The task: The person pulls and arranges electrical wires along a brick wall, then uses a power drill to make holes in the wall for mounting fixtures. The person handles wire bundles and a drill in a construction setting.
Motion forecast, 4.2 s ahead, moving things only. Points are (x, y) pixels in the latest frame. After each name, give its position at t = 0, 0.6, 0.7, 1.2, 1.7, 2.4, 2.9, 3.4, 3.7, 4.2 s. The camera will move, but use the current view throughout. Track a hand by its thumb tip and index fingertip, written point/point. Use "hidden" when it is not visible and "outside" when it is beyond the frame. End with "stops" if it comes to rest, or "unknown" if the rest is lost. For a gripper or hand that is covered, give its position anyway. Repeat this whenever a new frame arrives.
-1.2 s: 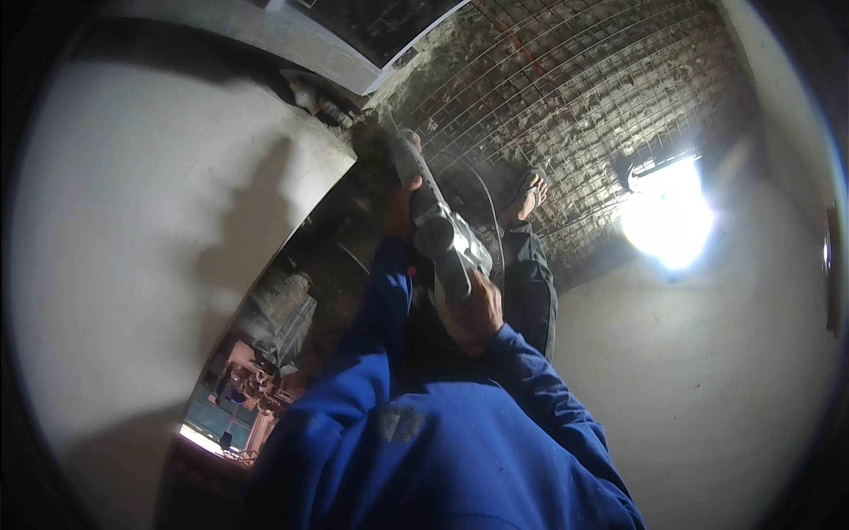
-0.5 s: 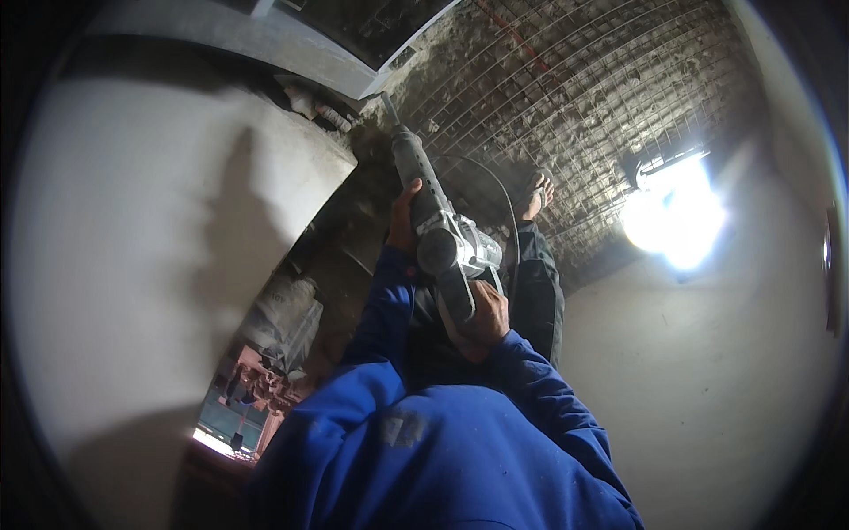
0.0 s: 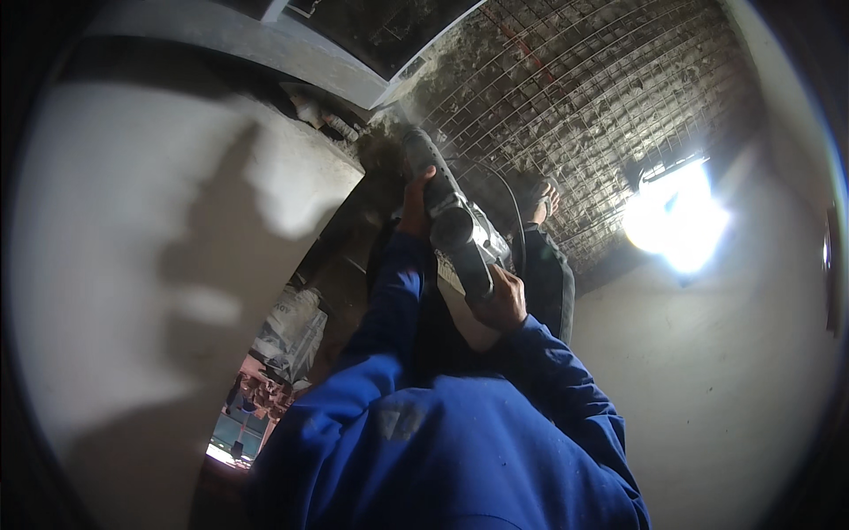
large grey power hammer drill: (451, 217) (452, 212) (461, 223) (466, 250) (463, 241) (456, 225) (449, 211) (457, 244) (471, 249) (476, 239)
left hand: (430, 170)/(441, 174) (416, 160)/(428, 160) (423, 165)/(440, 170) (444, 190)/(463, 207) (442, 182)/(460, 196) (441, 166)/(454, 175) (430, 152)/(441, 159) (438, 193)/(447, 201) (444, 198)/(456, 207) (446, 184)/(460, 194)
right hand: (469, 288)/(481, 278) (465, 272)/(476, 257) (472, 284)/(485, 273) (480, 320)/(489, 306) (476, 316)/(487, 301) (471, 300)/(482, 288) (450, 269)/(458, 250) (471, 321)/(481, 303) (492, 320)/(504, 301) (501, 305)/(505, 296)

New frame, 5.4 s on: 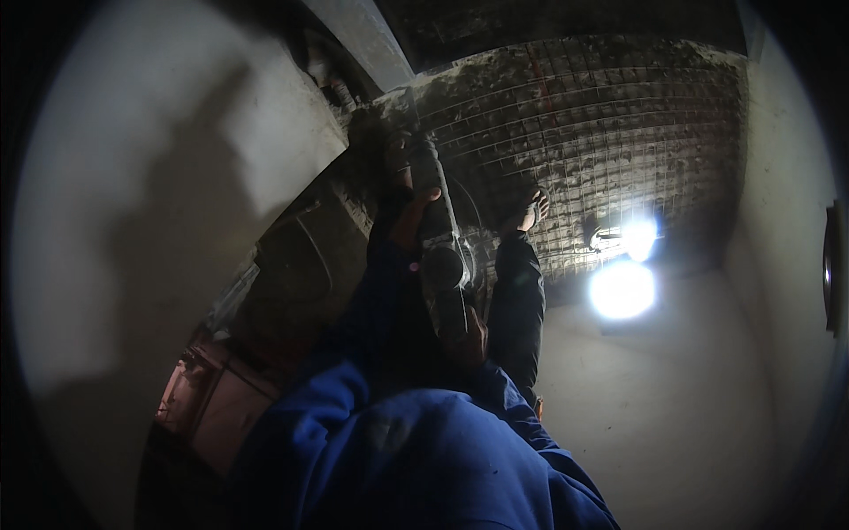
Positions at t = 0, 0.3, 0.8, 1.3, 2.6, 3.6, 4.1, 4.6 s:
large grey power hammer drill: (442, 250) (439, 250) (444, 236) (443, 228) (439, 263) (435, 248) (436, 240) (436, 218)
left hand: (430, 200)/(435, 201) (431, 197)/(436, 203) (433, 175)/(438, 179) (431, 187)/(437, 170) (434, 201)/(440, 213) (429, 189)/(434, 196) (430, 176)/(435, 189) (432, 167)/(434, 166)
right hand: (442, 323)/(454, 310) (437, 324)/(452, 310) (443, 304)/(455, 294) (439, 289)/(452, 286) (452, 326)/(461, 308) (442, 313)/(451, 299) (441, 301)/(450, 284) (443, 284)/(452, 269)

